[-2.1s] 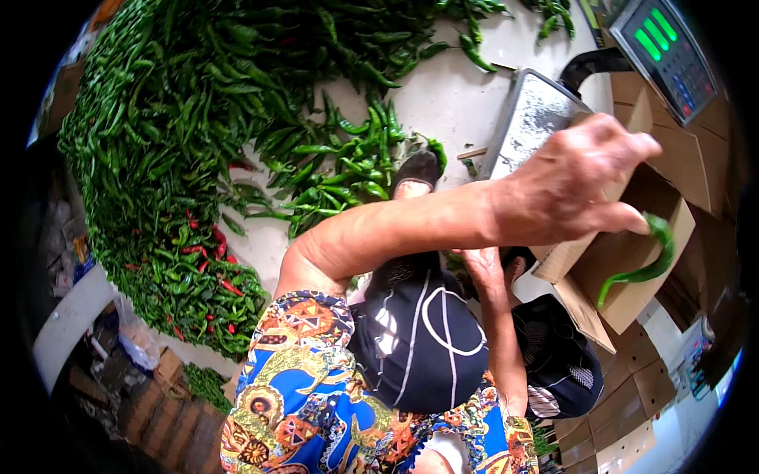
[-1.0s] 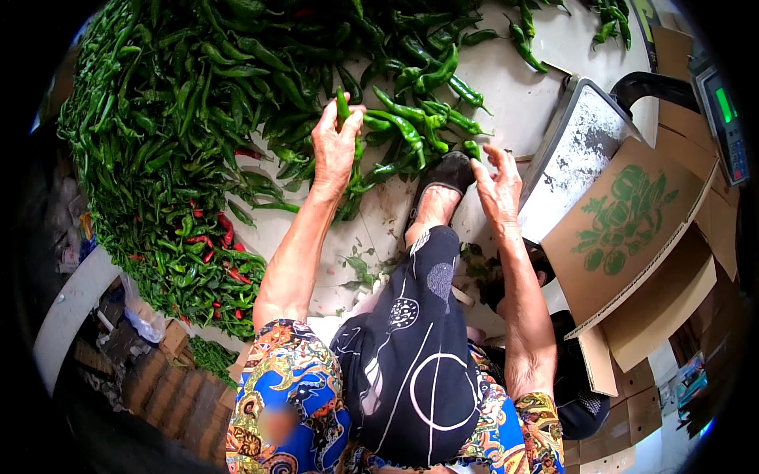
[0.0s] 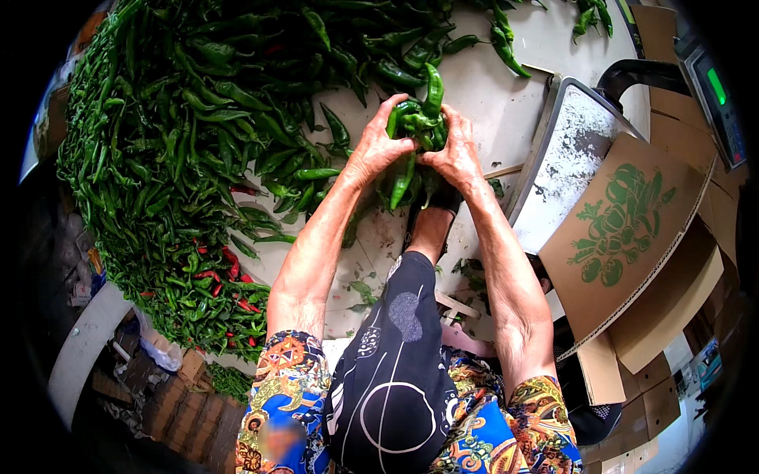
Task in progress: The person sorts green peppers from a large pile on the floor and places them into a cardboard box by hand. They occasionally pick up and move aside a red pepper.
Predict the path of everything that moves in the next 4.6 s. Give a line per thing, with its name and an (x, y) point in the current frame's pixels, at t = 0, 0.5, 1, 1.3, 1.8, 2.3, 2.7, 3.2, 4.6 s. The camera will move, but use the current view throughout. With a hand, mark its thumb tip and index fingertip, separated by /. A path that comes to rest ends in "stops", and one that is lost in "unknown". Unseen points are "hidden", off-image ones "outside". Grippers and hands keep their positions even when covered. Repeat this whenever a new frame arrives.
bunch of green peppers: (415, 128) (419, 128) (444, 152) (704, 317) hidden hidden hidden hidden hidden
left hand: (416, 145)/(403, 96) (411, 130)/(404, 112) (487, 185)/(479, 105) (708, 372)/(724, 309) (380, 159)/(379, 141) (378, 144)/(373, 134) (371, 197)/(371, 160) (348, 162)/(365, 141) (384, 213)/(385, 173)
right hand: (422, 156)/(446, 106) (420, 161)/(433, 112) (470, 238)/(549, 148) (662, 364)/(700, 324) (483, 300)/(480, 286) (474, 191)/(478, 174) (423, 207)/(432, 179) (414, 201)/(438, 169) (436, 176)/(422, 176)

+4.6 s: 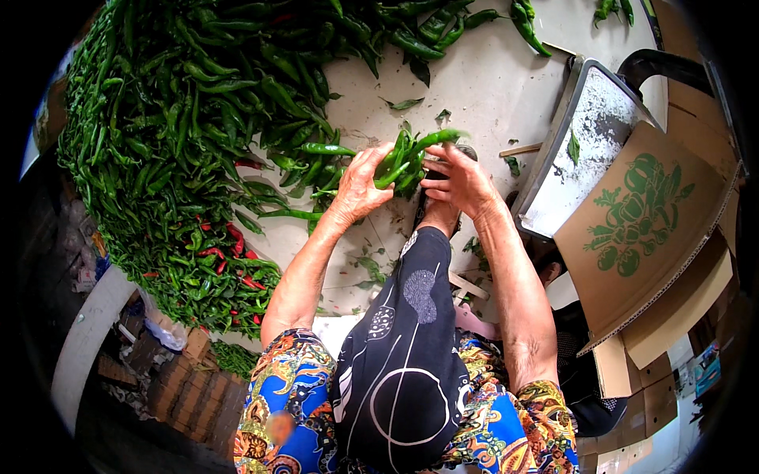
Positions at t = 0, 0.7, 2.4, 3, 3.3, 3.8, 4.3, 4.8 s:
bunch of green peppers: (403, 162) (401, 160) (381, 133) (665, 296) hidden hidden hidden hidden
left hand: (387, 185)/(389, 142) (384, 177)/(374, 139) (378, 179)/(379, 114) (660, 320)/(678, 243) (459, 183)/(454, 139) (352, 126)/(323, 100) (272, 44)/(243, 35) (248, 21)/(212, 20)
right hand: (445, 147)/(428, 146) (438, 123)/(448, 123) (408, 160)/(430, 94) (661, 309)/(687, 290) (603, 323)/(623, 312) (473, 219)/(472, 195) (474, 193)/(479, 179) (481, 178)/(485, 165)

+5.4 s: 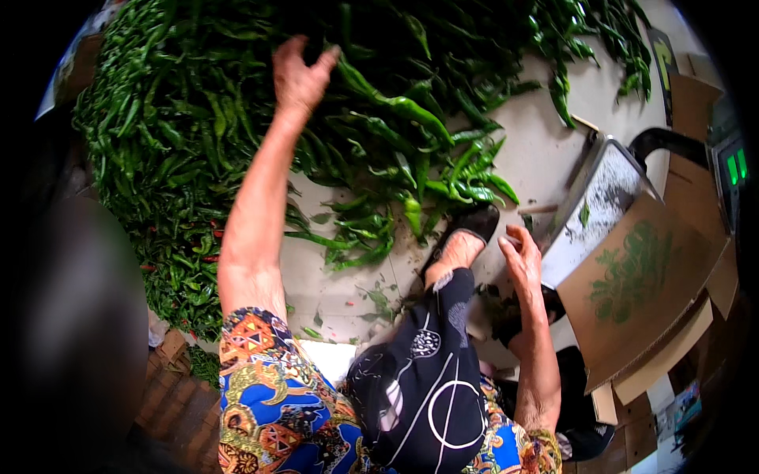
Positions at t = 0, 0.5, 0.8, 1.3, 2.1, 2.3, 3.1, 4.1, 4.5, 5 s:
bunch of green peppers: (457, 175) (457, 175) (457, 175) (457, 175) (457, 175) (480, 169) (463, 164) (463, 164) (463, 164) (464, 154)
left hand: (337, 54)/(309, 46) (411, 135)/(415, 95) (390, 91)/(387, 60) (428, 169)/(439, 137) (442, 115)/(457, 98) (480, 137)/(488, 128) (319, 252)/(314, 249) (330, 245)/(335, 230) (413, 133)/(420, 101) (447, 125)/(449, 97)
right hand: (503, 240)/(512, 227) (504, 216)/(511, 209) (512, 214)/(514, 207) (516, 203)/(516, 195) (510, 201)/(509, 199) (507, 202)/(502, 200) (503, 226)/(500, 216) (508, 212)/(506, 205) (509, 185)/(507, 186) (491, 181)/(494, 182)

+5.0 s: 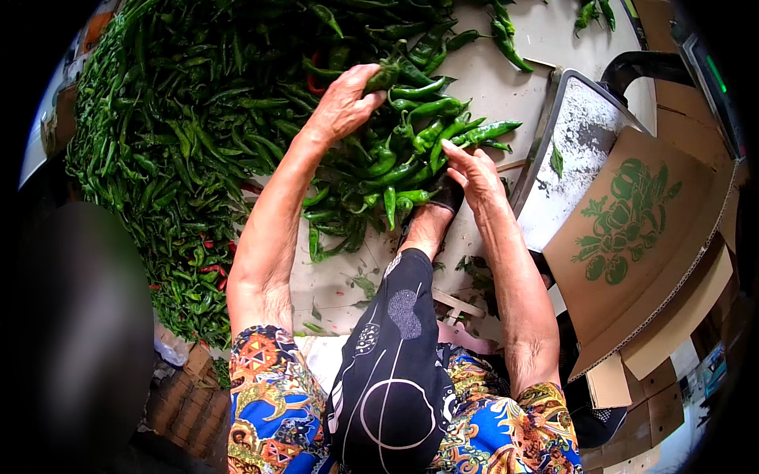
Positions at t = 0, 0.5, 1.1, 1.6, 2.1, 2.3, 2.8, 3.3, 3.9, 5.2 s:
bunch of green peppers: (427, 124) (438, 131) (421, 118) (539, 111) (610, 162) (607, 179) hidden hidden hidden hidden
bunch of green peppers: hidden hidden hidden (386, 185) (386, 185) (386, 185) (386, 185) (386, 185) (381, 171) (388, 153)
left hand: (384, 97)/(382, 69) (418, 154)/(423, 92) (418, 170)/(425, 110) (591, 366)/(679, 213) (662, 311)/(663, 259) (690, 280)/(677, 217) (371, 182)/(369, 150) (367, 226)/(342, 184) (375, 209)/(365, 170) (368, 162)/(364, 117)
right hand: (446, 145)/(456, 146) (475, 128)/(451, 136) (469, 125)/(424, 111) (668, 306)/(636, 250) (651, 332)/(641, 293) (669, 289)/(667, 260) (637, 300)/(643, 271) (441, 241)/(440, 230) (482, 163)/(483, 156) (382, 198)/(414, 180)

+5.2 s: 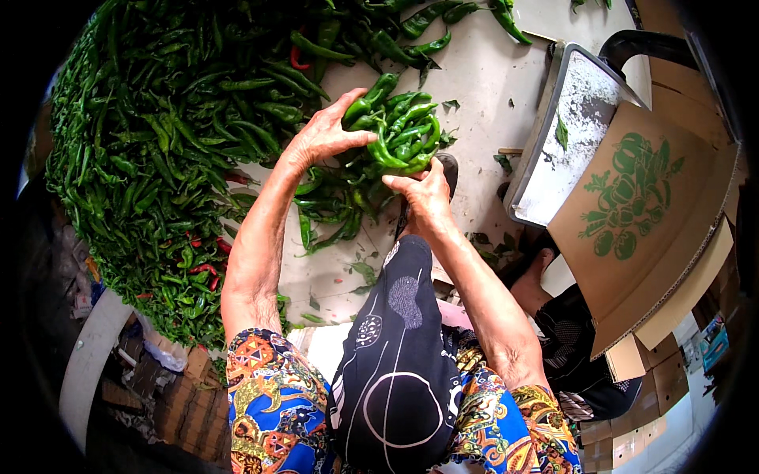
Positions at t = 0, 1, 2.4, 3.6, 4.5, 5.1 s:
bunch of green peppers: (395, 128) (390, 124) hidden (736, 245) (725, 269) hidden
long green pepper: hidden hidden hidden hidden (682, 289) (680, 351)
left hand: (369, 139)/(362, 87) (374, 144)/(372, 107) unknown
right hand: (386, 179)/(420, 157) (393, 163)/(425, 130) unknown

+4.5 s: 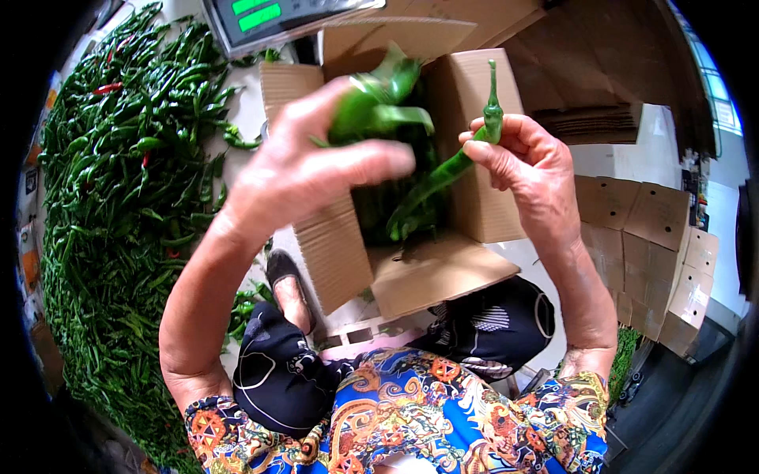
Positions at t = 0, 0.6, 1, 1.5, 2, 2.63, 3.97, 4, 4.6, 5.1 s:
long green pepper: (448, 172) (401, 250) (308, 355) (187, 374) hidden hidden hidden hidden hidden hidden
red pepper: (146, 160) (146, 160) (146, 160) (146, 160) (146, 160) (146, 160) (192, 221) (195, 222) (218, 386) outside
left hand: (392, 162)/(381, 91) (391, 285)/(386, 248) (303, 386)/(301, 352) (214, 398)/(211, 399) (291, 454)/(291, 453) (280, 307)/(241, 313) (197, 224)/(196, 225) (204, 225)/(204, 226) (248, 372)/(247, 370) (312, 463)/(313, 463)
right hand: (471, 148)/(473, 128) (537, 160)/(455, 183) (328, 294)/(333, 337) (308, 306)/(316, 311) (351, 380)/(336, 372) (280, 286)/(282, 281) (280, 256)/(281, 249) (281, 255)/(282, 249) (288, 257)/(290, 252) (274, 283)/(276, 282)

